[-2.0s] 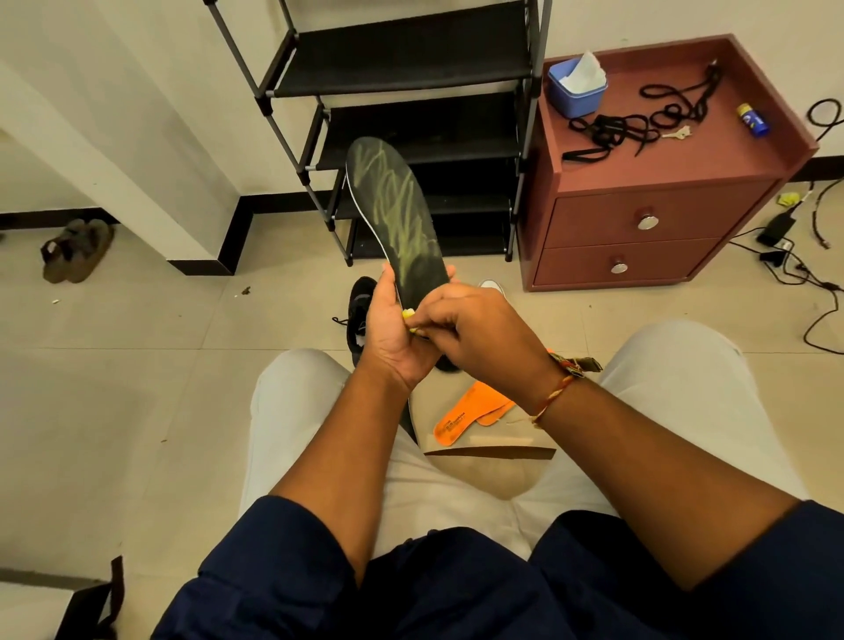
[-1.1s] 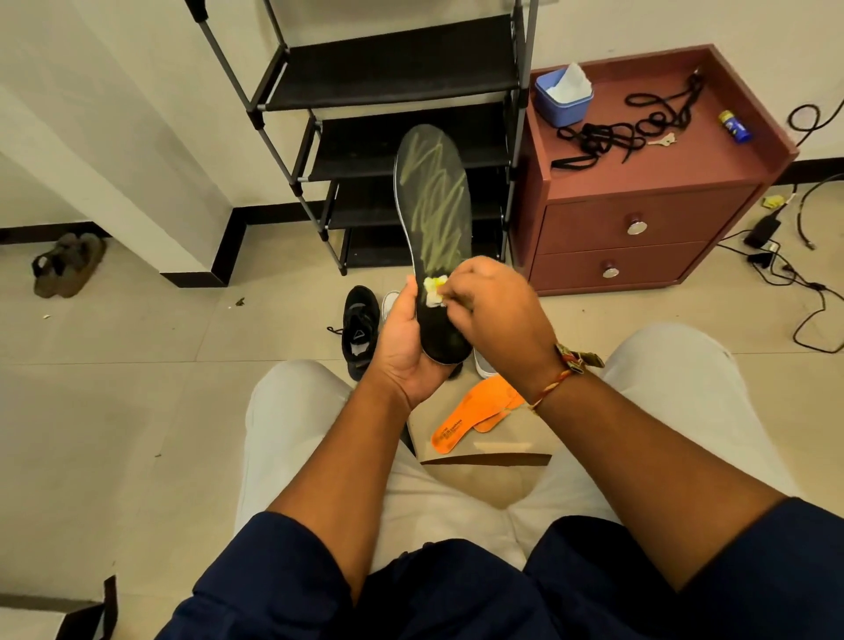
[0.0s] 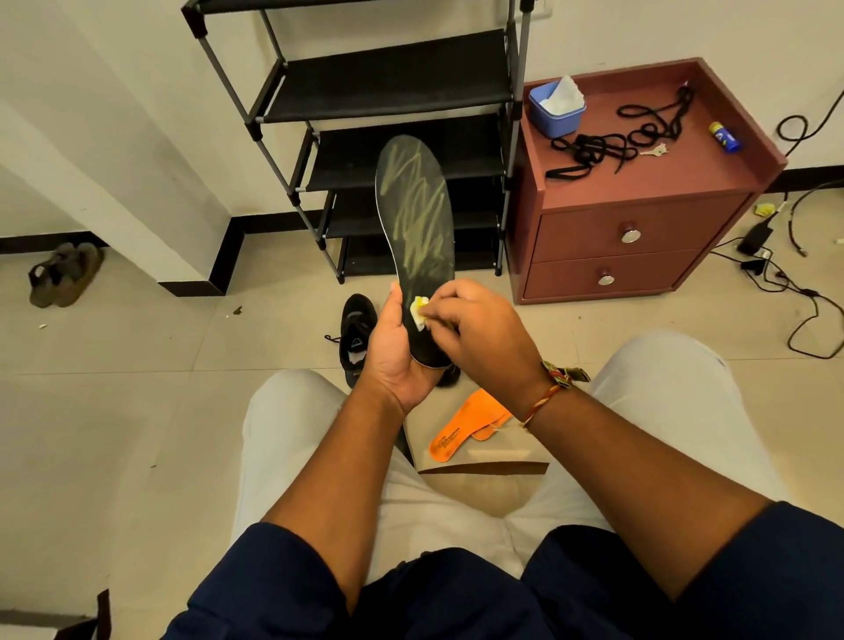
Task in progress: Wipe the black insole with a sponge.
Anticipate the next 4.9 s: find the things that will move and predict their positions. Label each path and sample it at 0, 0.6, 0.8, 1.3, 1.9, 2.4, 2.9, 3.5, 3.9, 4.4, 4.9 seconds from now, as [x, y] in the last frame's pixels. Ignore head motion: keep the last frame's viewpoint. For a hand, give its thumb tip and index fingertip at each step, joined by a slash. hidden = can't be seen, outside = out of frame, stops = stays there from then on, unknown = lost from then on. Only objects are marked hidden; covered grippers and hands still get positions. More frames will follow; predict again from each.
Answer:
black insole: [421, 248] [456, 256] [449, 257] [460, 255] [474, 271] [468, 288] [447, 304] [452, 306] [456, 309] [431, 288] [457, 302]
small yellow sponge: [419, 311] [460, 269] [428, 292] [445, 274] [501, 244] [499, 258] [488, 253] [472, 275] [469, 273] [419, 320] [471, 266]
left hand: [400, 291]/[447, 287] [425, 292]/[474, 295] [426, 291]/[471, 298] [431, 291]/[474, 298] [441, 292]/[490, 310] [435, 299]/[490, 314] [406, 289]/[483, 311] [414, 290]/[476, 298] [417, 291]/[478, 300] [398, 287]/[465, 301] [421, 289]/[484, 304]
right hand: [431, 321]/[425, 312] [471, 276]/[468, 267] [439, 305]/[434, 296] [453, 288]/[450, 281] [504, 248]/[501, 242] [500, 260]/[502, 251] [494, 262]/[495, 234] [476, 280]/[469, 255] [478, 277]/[468, 254] [429, 322]/[416, 313] [484, 272]/[473, 263]

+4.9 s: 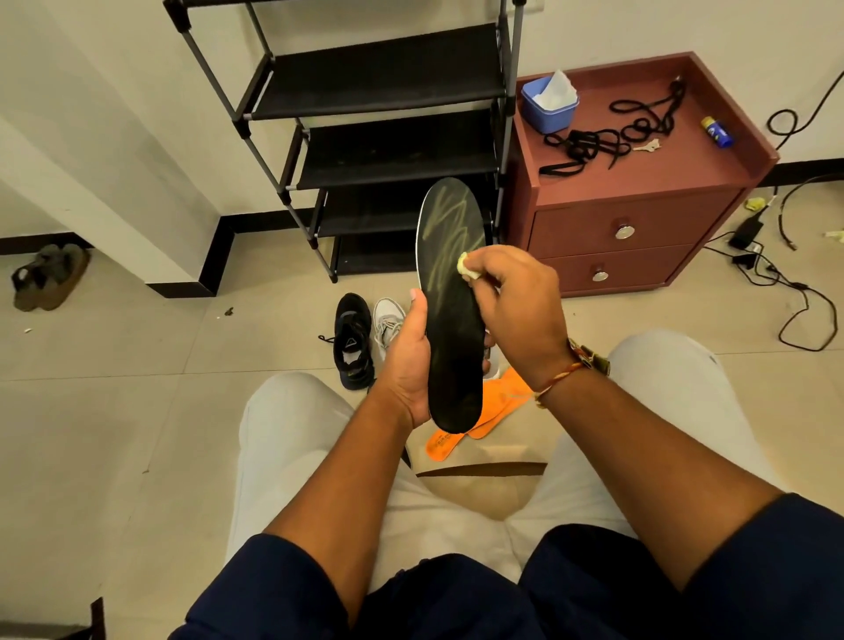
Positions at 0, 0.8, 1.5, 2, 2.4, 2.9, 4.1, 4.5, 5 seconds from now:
black insole: [452, 303] [454, 308] [463, 315] [475, 324] [447, 311] [442, 307] [455, 307] [457, 309] [466, 311]
small yellow sponge: [467, 267] [465, 264] [464, 267] [502, 246] [521, 245] [447, 269] [425, 294] [434, 278] [500, 241]
left hand: [416, 291]/[480, 305] [421, 286]/[487, 305] [429, 290]/[499, 318] [440, 294]/[502, 329] [410, 290]/[488, 311] [394, 289]/[447, 282] [455, 318]/[454, 284] [459, 315]/[458, 278] [458, 318]/[450, 274]
right hand: [480, 273]/[469, 263] [477, 271]/[468, 260] [471, 269]/[466, 259] [507, 251]/[500, 241] [522, 240]/[526, 231] [458, 280]/[448, 263] [443, 298]/[430, 292] [446, 293]/[439, 288] [513, 253]/[506, 245]

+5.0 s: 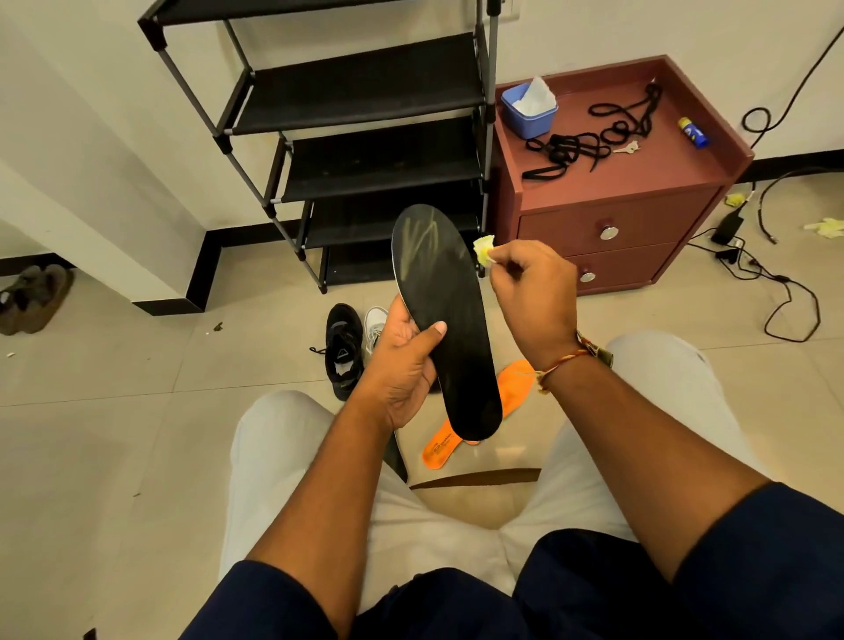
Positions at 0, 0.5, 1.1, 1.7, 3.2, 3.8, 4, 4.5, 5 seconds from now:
black insole: [454, 321] [446, 338] [453, 343] [456, 337] [468, 366] [463, 359] [474, 367] [470, 371] [461, 355]
small yellow sponge: [484, 249] [440, 279] [411, 304] [403, 313] [432, 290] [412, 309] [453, 265] [422, 287] [416, 297]
left hand: [446, 328]/[436, 285] [427, 311]/[427, 286] [443, 332]/[446, 309] [430, 325]/[443, 312] [445, 334]/[443, 294] [442, 327]/[445, 284] [446, 335]/[447, 288] [451, 336]/[454, 295] [435, 323]/[433, 274]
right hand: [498, 261]/[491, 253] [450, 286]/[445, 267] [424, 313]/[414, 303] [411, 326]/[403, 316] [444, 296]/[435, 276] [424, 310]/[414, 303] [464, 265]/[457, 257] [432, 292]/[426, 286] [430, 301]/[420, 295]

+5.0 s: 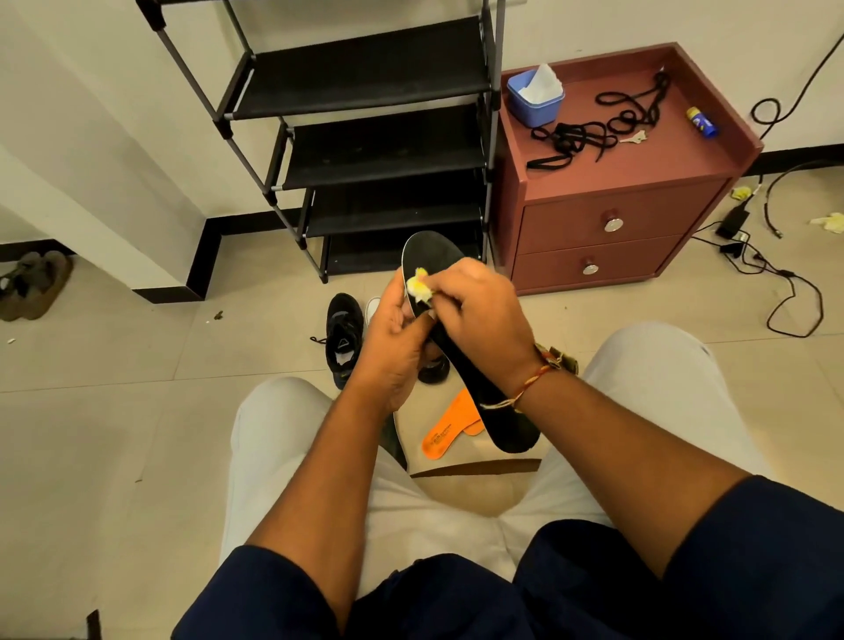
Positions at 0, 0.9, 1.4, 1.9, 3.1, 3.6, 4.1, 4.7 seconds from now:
black insole: [464, 344] [454, 329] [446, 308] [428, 287] [384, 255] [406, 253] [346, 258] [383, 259]
small yellow sponge: [419, 285] [418, 296] [408, 309] [405, 315] [421, 300] [414, 294] [393, 340] [391, 326]
left hand: [438, 312]/[437, 262] [408, 289]/[425, 278] [392, 285]/[409, 274] [363, 283]/[379, 267] [369, 290]/[434, 286] [382, 287]/[449, 289] [333, 285]/[398, 272] [367, 288]/[442, 293]
right hand: [433, 289]/[423, 283] [430, 297]/[418, 291] [420, 311]/[410, 307] [417, 318]/[410, 314] [424, 297]/[421, 284] [430, 292]/[418, 280] [404, 337]/[393, 333] [406, 328]/[396, 324]

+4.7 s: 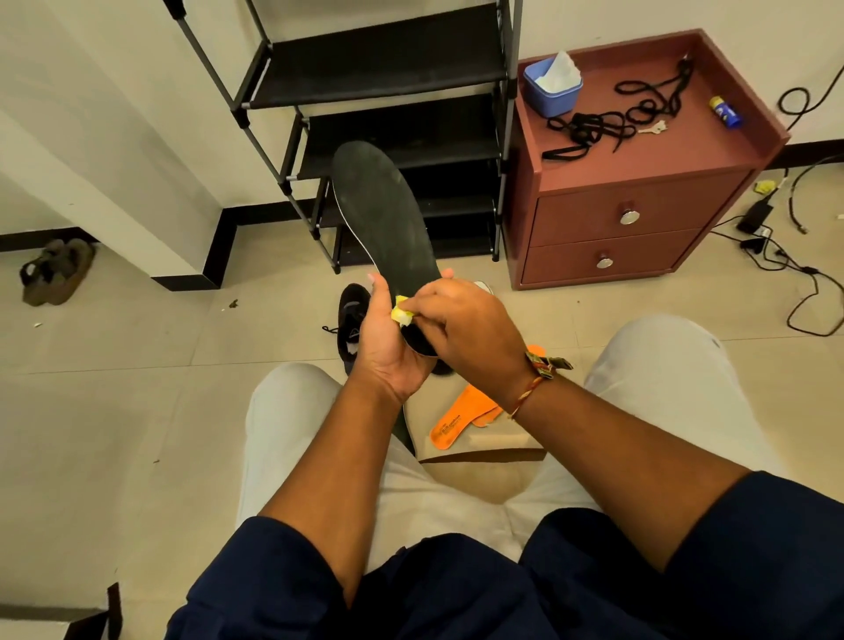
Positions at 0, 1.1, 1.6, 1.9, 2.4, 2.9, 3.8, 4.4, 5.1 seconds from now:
black insole: [396, 245] [460, 268] [463, 266] [469, 272] [460, 301] [467, 312] [480, 322] [469, 313] [478, 321]
small yellow sponge: [402, 311] [490, 239] [493, 232] [501, 235] [435, 280] [450, 259] [510, 221] [505, 233] [505, 233]
left hand: [379, 275]/[453, 281] [422, 279]/[483, 303] [421, 277]/[487, 303] [444, 285]/[478, 296] [452, 298]/[459, 268] [466, 309]/[471, 270] [468, 330]/[483, 288] [461, 316]/[467, 275] [469, 325]/[477, 285]
right hand: [417, 314]/[407, 310] [501, 244]/[495, 232] [496, 239]/[494, 233] [500, 244]/[501, 228] [451, 284]/[439, 274] [463, 265]/[458, 258] [517, 230]/[515, 221] [507, 240]/[509, 232] [511, 240]/[511, 231]

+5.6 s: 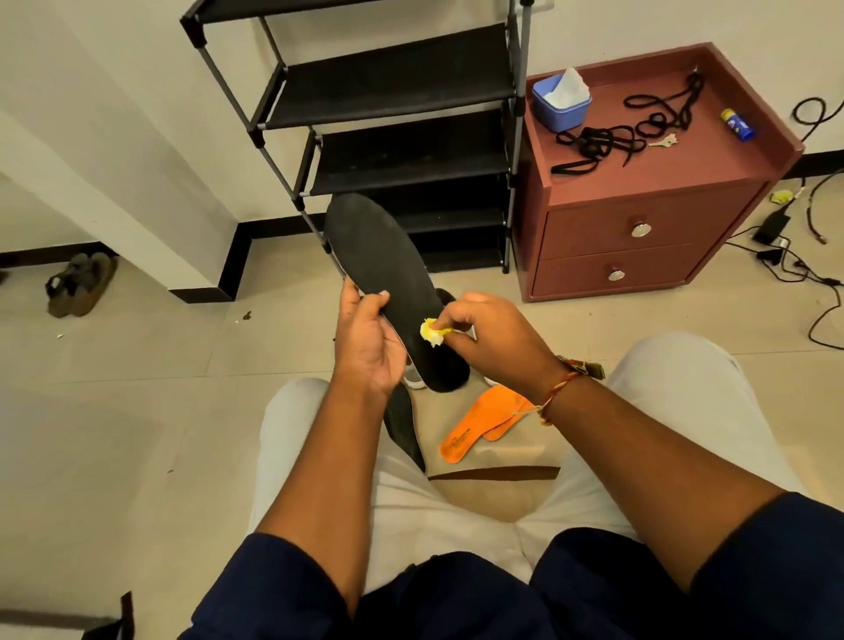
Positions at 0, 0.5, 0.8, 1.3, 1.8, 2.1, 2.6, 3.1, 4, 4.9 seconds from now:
black insole: [398, 290] [379, 283] [416, 283] [426, 345] [431, 409] [429, 410] [428, 408] [425, 383] [431, 416] [431, 416]
small yellow sponge: [433, 331] [471, 323] [464, 308] [450, 356] [454, 414] [455, 415] [459, 409] [447, 369] [479, 312] [473, 315]
black insole: [402, 422] [402, 422] [402, 422] [402, 422] [402, 422] [400, 417] [399, 427] [391, 391] [402, 261] [402, 279]
left hand: [387, 297]/[376, 264] [364, 286]/[361, 270] [401, 281]/[402, 271] [393, 329]/[391, 325] [412, 414]/[402, 420] [415, 421]/[394, 425] [415, 428]/[382, 435] [404, 389]/[378, 417] [428, 279]/[422, 276] [372, 299]/[444, 300]
right hand: [441, 332]/[436, 327] [472, 325]/[472, 325] [467, 308]/[452, 310] [436, 362]/[447, 371] [445, 415]/[456, 420] [445, 419]/[454, 423] [448, 410]/[457, 417] [436, 370]/[441, 381] [446, 315]/[454, 307] [471, 316]/[461, 291]

